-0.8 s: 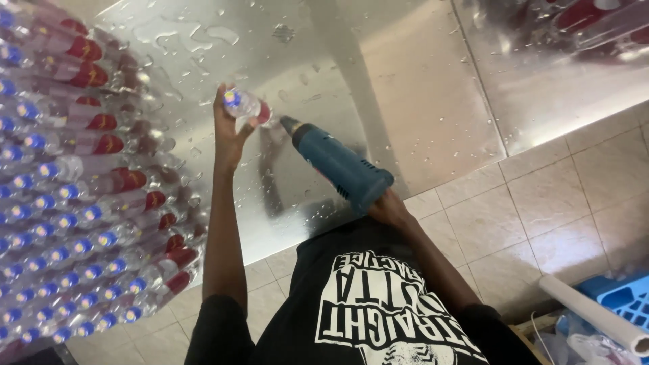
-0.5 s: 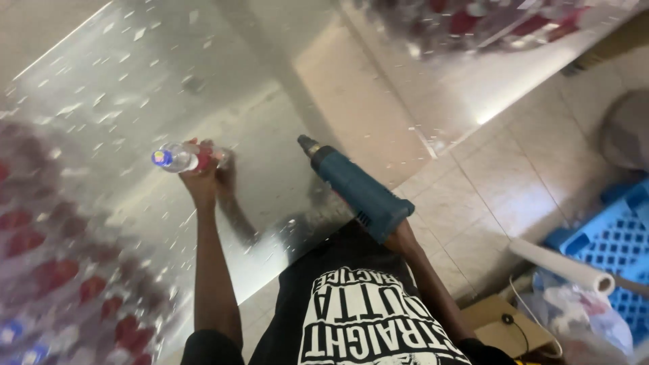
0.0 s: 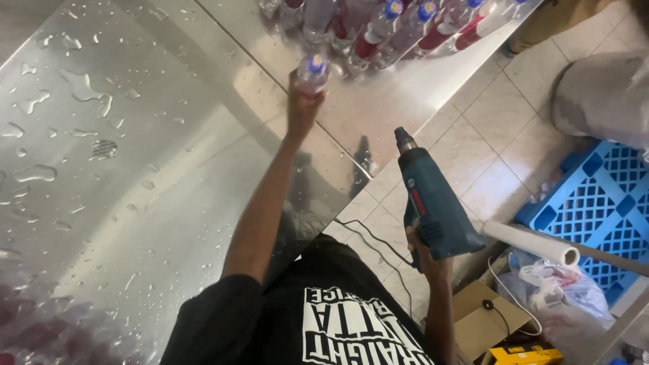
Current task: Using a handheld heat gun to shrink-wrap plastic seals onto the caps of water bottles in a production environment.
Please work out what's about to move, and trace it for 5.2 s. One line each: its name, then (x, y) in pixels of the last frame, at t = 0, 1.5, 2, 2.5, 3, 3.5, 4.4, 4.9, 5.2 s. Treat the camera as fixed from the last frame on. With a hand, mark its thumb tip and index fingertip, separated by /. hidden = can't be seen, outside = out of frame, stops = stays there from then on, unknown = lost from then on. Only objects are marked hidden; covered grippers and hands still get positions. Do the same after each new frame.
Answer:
blue heat gun: (434, 201) (365, 132) (300, 211) (256, 274) (198, 310) (175, 306) (191, 286) (203, 265) (200, 270)
water bottle with blue cap and red label: (311, 76) (348, 38) stops
water bottle with blue cap and red label: hidden hidden hidden outside (63, 281) (71, 276) (79, 270) (66, 277) (76, 267)
left hand: (326, 92)/(308, 70) (180, 258)/(165, 248) outside outside (37, 280)/(46, 270) (58, 273)/(44, 258) (51, 266)/(52, 258) (38, 271)/(42, 259) (50, 266)/(55, 247)
right hand: (407, 227)/(411, 238) (367, 180)/(370, 184) (299, 248)/(310, 252) (261, 315)/(278, 286) (210, 343)/(229, 333) (190, 343)/(219, 345) (215, 312)/(223, 310) (231, 300)/(231, 289) (228, 296)/(227, 281)

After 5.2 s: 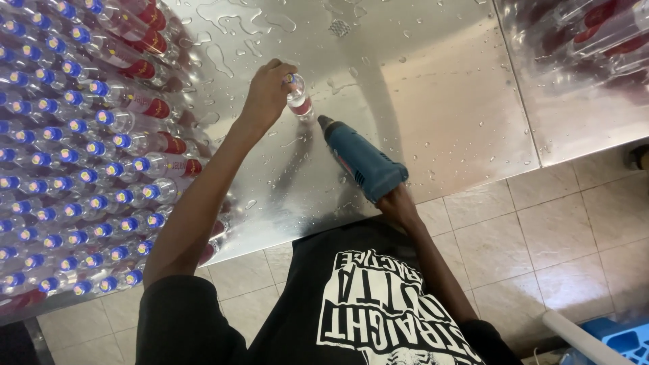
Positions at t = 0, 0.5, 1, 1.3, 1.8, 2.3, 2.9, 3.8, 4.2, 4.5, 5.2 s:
blue heat gun: (363, 160) (360, 161) (363, 160) (366, 164) (416, 178) (577, 210) (546, 189) (393, 183) (377, 158) (373, 158) (363, 167)
water bottle with blue cap and red label: (298, 98) (298, 95) (295, 94) (295, 91) (298, 94) (503, 55) hidden hidden hidden hidden hidden
water bottle with blue cap and red label: hidden hidden hidden hidden hidden hidden hidden (131, 12) (272, 84) (294, 95) (295, 95)
left hand: (288, 85)/(298, 73) (285, 82)/(298, 71) (288, 83)/(294, 69) (299, 87)/(286, 59) (328, 101)/(314, 85) (508, 72)/(506, 44) (439, 60)/(425, 25) (133, 29)/(143, 20) (259, 69)/(265, 60) (290, 92)/(297, 75) (287, 82)/(287, 73)
right hand: (373, 194)/(376, 183) (369, 196)/(375, 179) (371, 197)/(375, 186) (375, 200)/(380, 186) (430, 207)/(438, 194) (528, 220)/(530, 233) (513, 210)/(520, 212) (391, 212)/(408, 202) (385, 198)/(403, 187) (382, 196)/(399, 185) (369, 200)/(383, 186)

